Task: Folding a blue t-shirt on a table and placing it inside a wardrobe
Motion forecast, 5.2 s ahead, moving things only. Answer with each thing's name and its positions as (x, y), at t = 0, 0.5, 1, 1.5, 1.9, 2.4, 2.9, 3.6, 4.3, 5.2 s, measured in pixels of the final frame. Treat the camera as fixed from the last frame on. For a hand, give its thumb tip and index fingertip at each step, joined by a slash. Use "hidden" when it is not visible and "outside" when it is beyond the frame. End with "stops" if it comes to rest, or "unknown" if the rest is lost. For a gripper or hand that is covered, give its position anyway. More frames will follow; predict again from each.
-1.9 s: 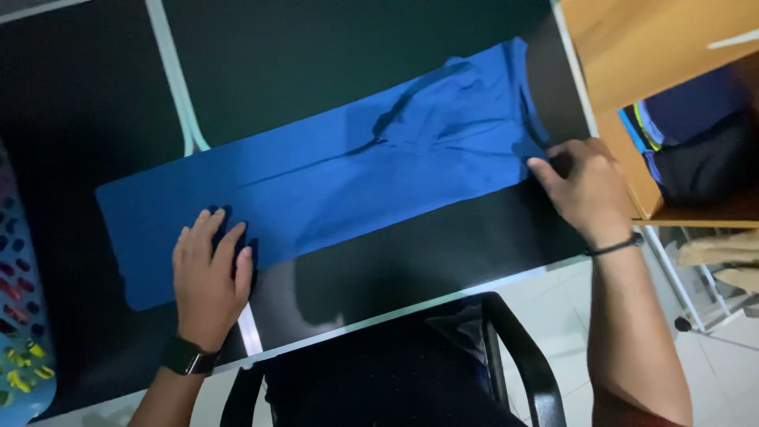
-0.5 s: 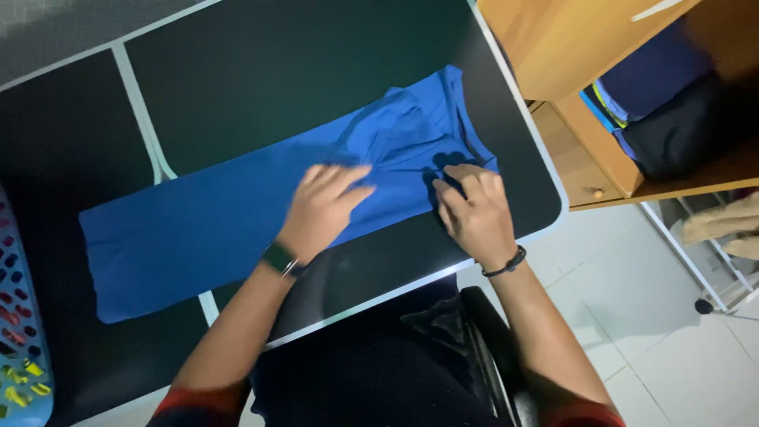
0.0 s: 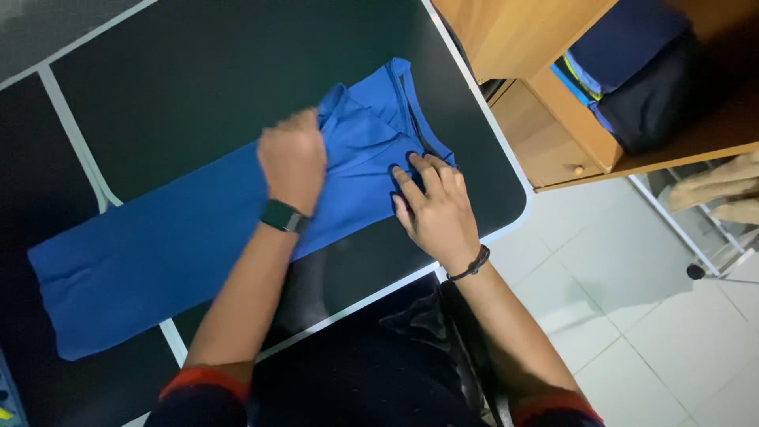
left hand: (313, 130)/(312, 112) (347, 164)/(349, 140) (370, 143)/(366, 116) (352, 129)/(347, 87) (350, 127)/(345, 85) (271, 240)/(236, 196) (141, 309)/(127, 285) (134, 323)/(91, 289) (218, 184)/(207, 180) (258, 132)/(244, 140)
right hand: (395, 193)/(394, 171) (397, 192)/(395, 171) (388, 198)/(390, 171) (394, 201)/(390, 163) (346, 209)/(350, 159) (344, 215)/(350, 158) (338, 208)/(337, 162) (301, 239)/(280, 187) (401, 190)/(396, 174) (396, 193)/(394, 174)

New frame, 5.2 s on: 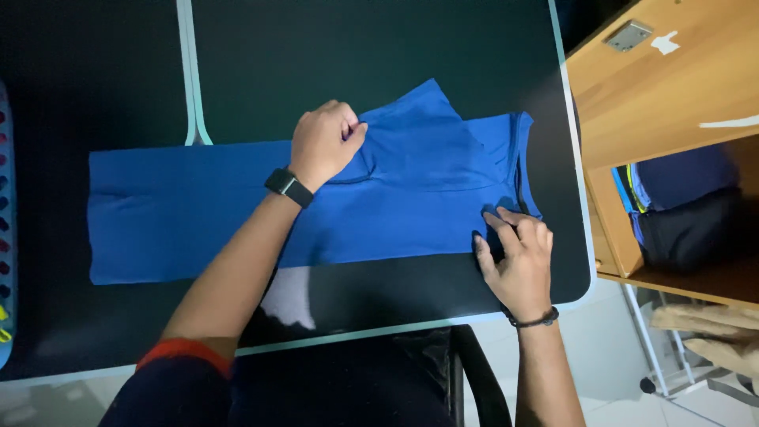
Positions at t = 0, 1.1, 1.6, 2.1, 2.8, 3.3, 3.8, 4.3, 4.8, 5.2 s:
blue t-shirt: (326, 199) (310, 199) (312, 208) (324, 204) (326, 204) (324, 201) (327, 197) (329, 196) (324, 194) (317, 199)
left hand: (367, 128)/(351, 129) (374, 150)/(369, 140) (381, 199)/(389, 201) (393, 229)/(387, 232) (440, 214)/(455, 195) (463, 226)/(474, 185) (451, 222)/(464, 188) (345, 222)/(342, 177) (180, 215)/(154, 179) (126, 208)/(85, 199)
right hand: (479, 237)/(485, 219) (451, 128)/(446, 110) (478, 202)/(477, 191) (475, 239)/(477, 225) (480, 223)/(476, 214) (520, 173)/(515, 166) (434, 200)/(443, 163) (428, 198)/(440, 160) (395, 194)/(402, 152) (348, 193)/(348, 160)

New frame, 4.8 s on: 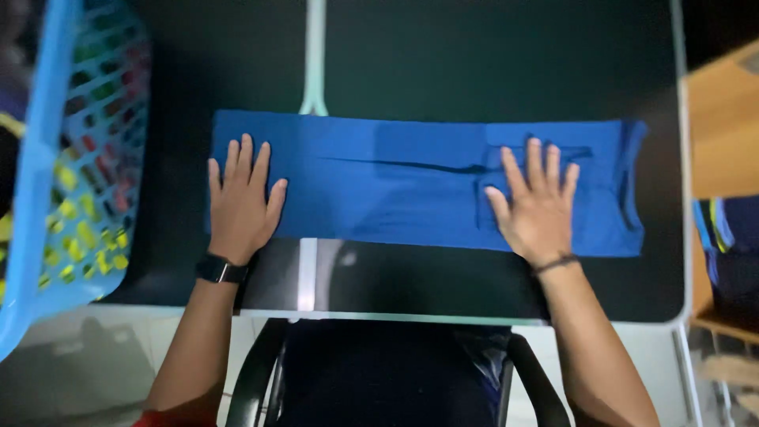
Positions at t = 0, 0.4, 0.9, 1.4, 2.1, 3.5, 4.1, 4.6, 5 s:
blue t-shirt: (421, 181) (417, 185) (425, 188) (458, 194) (512, 192) (510, 196) (499, 201) (490, 195) (491, 187)
left hand: (283, 181)/(267, 144) (233, 168)/(199, 154) (257, 179)/(244, 161) (369, 237)/(358, 211) (403, 231)/(405, 210) (408, 256)/(412, 244) (416, 139)/(414, 128) (405, 133)/(396, 135) (402, 122)/(397, 129)
right hand: (489, 192)/(505, 151) (450, 183)/(457, 151) (288, 178)/(286, 162) (355, 168)/(359, 164) (590, 189)/(596, 144) (598, 211)/(609, 185) (601, 147)/(621, 123) (602, 135)/(607, 132) (605, 124)/(603, 122)

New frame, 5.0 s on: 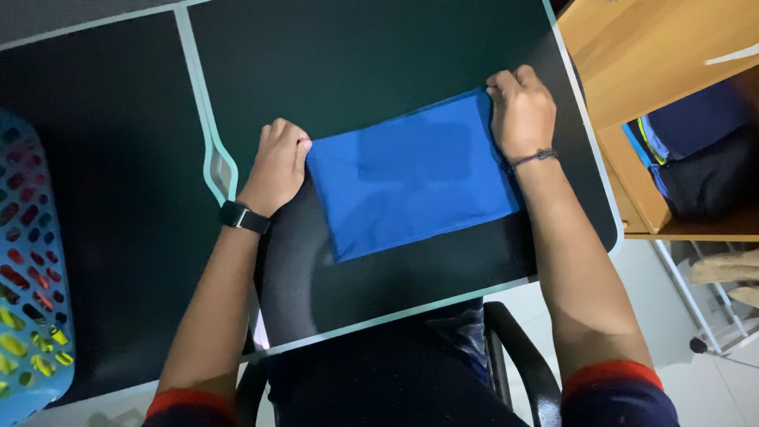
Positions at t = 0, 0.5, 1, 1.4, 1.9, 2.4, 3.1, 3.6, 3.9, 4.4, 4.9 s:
blue t-shirt: (412, 176) (418, 171) (416, 168) (418, 159) (409, 163) (406, 169) (402, 239) (409, 277) (412, 241) (410, 231) (415, 233)
left hand: (305, 141)/(305, 149) (394, 196)/(386, 167) (397, 206)/(386, 159) (398, 252)/(394, 187) (397, 259)/(386, 194) (367, 254)/(356, 208) (347, 364)/(369, 307) (363, 349)/(389, 315) (367, 256)/(357, 274) (368, 230)/(347, 211) (402, 196)/(398, 184)
right hand: (495, 86)/(493, 84) (429, 173)/(432, 146) (433, 175)/(438, 131) (439, 163)/(439, 121) (428, 197)/(441, 145) (439, 201)/(445, 155) (432, 347)/(411, 321) (470, 358)/(447, 330) (462, 209)/(463, 218) (442, 189)/(462, 190) (449, 183)/(465, 186)

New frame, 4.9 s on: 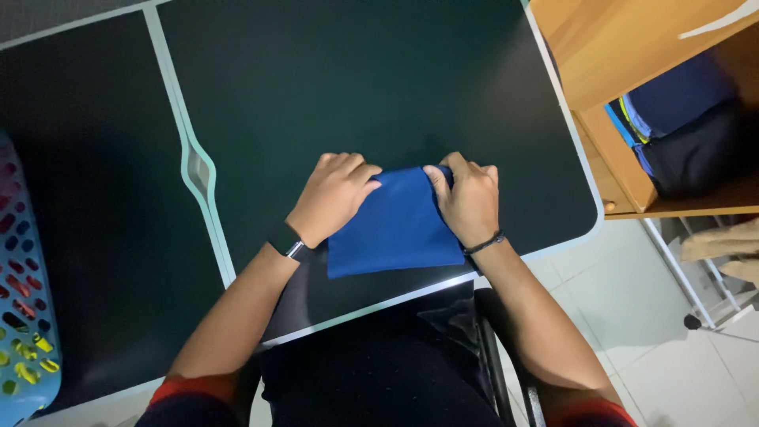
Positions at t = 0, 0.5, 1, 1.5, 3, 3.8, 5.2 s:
blue t-shirt: (395, 221) (388, 219) (386, 221) (387, 219) (400, 223) (481, 253) (719, 134)
left hand: (380, 184)/(376, 173) (371, 174)/(369, 175) (401, 210)/(407, 182) (394, 200)/(402, 175) (360, 213)/(336, 204) (452, 236)/(436, 214) (642, 241)/(632, 226)
right hand: (426, 169)/(442, 171) (368, 235)/(379, 188) (372, 257)/(394, 215) (360, 285)/(393, 224) (411, 262)/(432, 229) (503, 285)/(500, 264) outside

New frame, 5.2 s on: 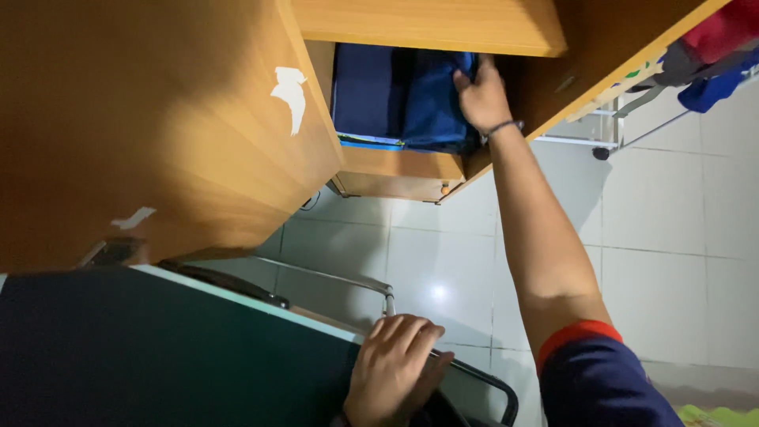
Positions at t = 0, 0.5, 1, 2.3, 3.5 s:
left hand: (455, 352)/(438, 332) (442, 346)/(436, 332) stops
right hand: (457, 71)/(464, 50) (463, 74)/(466, 74) (466, 93)/(465, 96) (434, 76)/(448, 61) (408, 113)/(427, 76)

